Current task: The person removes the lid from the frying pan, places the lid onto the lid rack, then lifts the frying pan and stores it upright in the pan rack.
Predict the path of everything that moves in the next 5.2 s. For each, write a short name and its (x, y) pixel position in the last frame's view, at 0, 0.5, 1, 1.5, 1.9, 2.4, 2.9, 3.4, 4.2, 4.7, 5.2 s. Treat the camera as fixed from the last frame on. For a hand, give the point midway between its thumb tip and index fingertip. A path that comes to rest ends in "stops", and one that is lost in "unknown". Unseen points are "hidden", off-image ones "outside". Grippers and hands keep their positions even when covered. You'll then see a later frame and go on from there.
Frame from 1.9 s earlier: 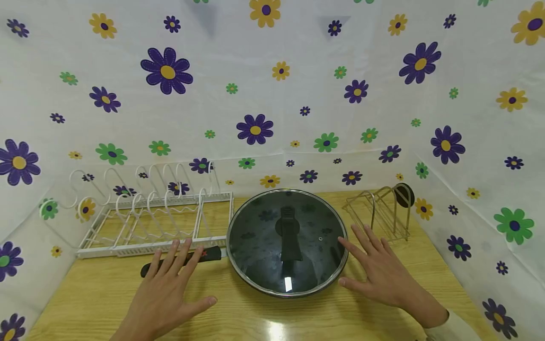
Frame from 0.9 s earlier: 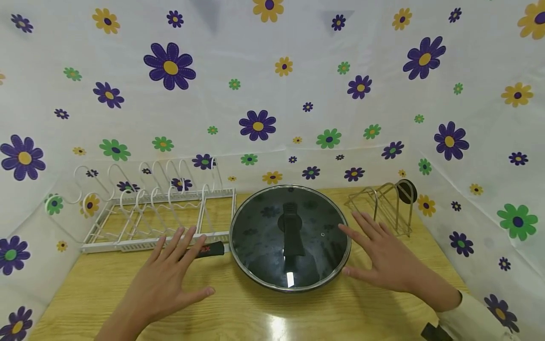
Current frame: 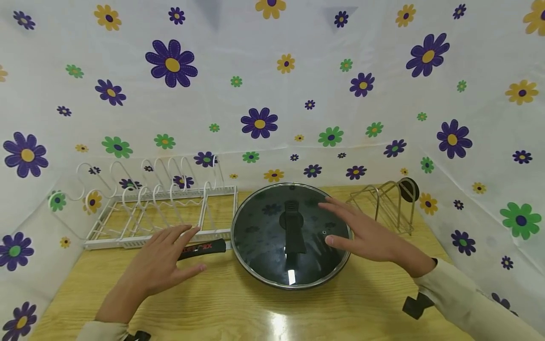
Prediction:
right hand: (311, 216) (303, 212) (298, 211) (294, 216) (288, 221) (279, 222) (280, 220) (274, 225) stops

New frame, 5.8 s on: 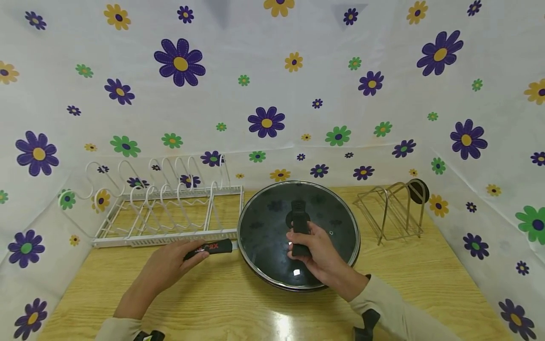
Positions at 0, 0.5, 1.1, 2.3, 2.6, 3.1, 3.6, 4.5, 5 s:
glass lid with black handle: (299, 231) (300, 229) (304, 220) (324, 207) (333, 204) (347, 199) (366, 193) (409, 178) (428, 174)
left hand: (204, 243) (204, 242) (203, 238) (226, 216) (240, 205) (268, 198) (283, 193) (308, 186) (322, 183)
right hand: (280, 227) (282, 224) (287, 217) (304, 207) (311, 206) (322, 202) (339, 197) (373, 184) (387, 182)

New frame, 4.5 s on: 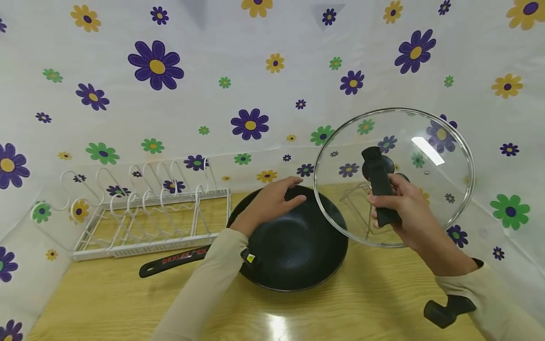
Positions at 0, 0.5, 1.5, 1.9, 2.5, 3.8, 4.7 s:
glass lid with black handle: (392, 177) (409, 173) (442, 162) (454, 161) (464, 159) (453, 164) (436, 167)
left hand: (294, 187) (308, 183) (333, 185) (342, 182) (353, 184) stops
right hand: (357, 184) (370, 182) (394, 177) (402, 178) (409, 178) (401, 184) (388, 189)

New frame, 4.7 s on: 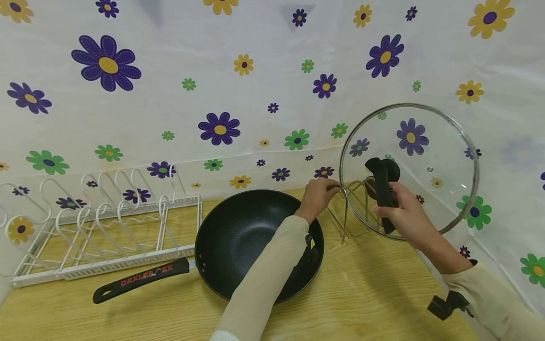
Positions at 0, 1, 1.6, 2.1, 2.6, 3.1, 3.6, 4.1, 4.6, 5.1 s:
glass lid with black handle: (406, 171) (397, 175) (394, 175) (391, 177) (391, 176) (392, 174) (391, 175) (388, 176) (384, 178) (381, 179)
right hand: (361, 193) (355, 196) (352, 196) (351, 197) (353, 196) (353, 197) (353, 198) (351, 201) (347, 204) (346, 205)

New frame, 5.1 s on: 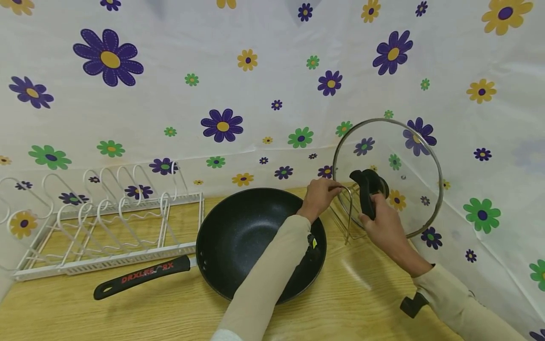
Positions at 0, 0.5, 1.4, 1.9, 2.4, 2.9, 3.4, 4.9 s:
glass lid with black handle: (387, 179) (383, 179) (380, 182) (377, 182) (373, 182) (372, 183) (369, 184) (366, 185)
right hand: (349, 205) (348, 205) (346, 205) (344, 206) (340, 210) (339, 210) (337, 213) (332, 215)

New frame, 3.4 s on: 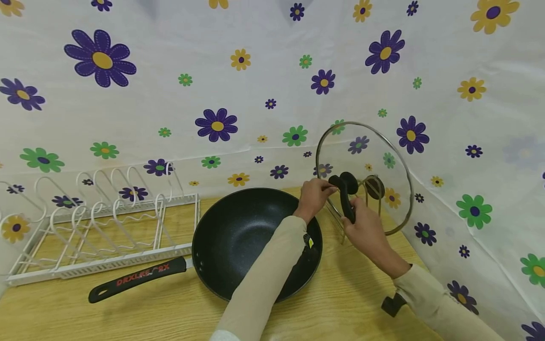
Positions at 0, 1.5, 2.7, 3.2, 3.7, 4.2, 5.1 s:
left hand: (324, 186) (323, 190) (284, 191) (243, 204) (191, 225) (164, 248) (152, 263)
right hand: (332, 210) (328, 212) (325, 204) (314, 206) (303, 211) (297, 217) (300, 214)

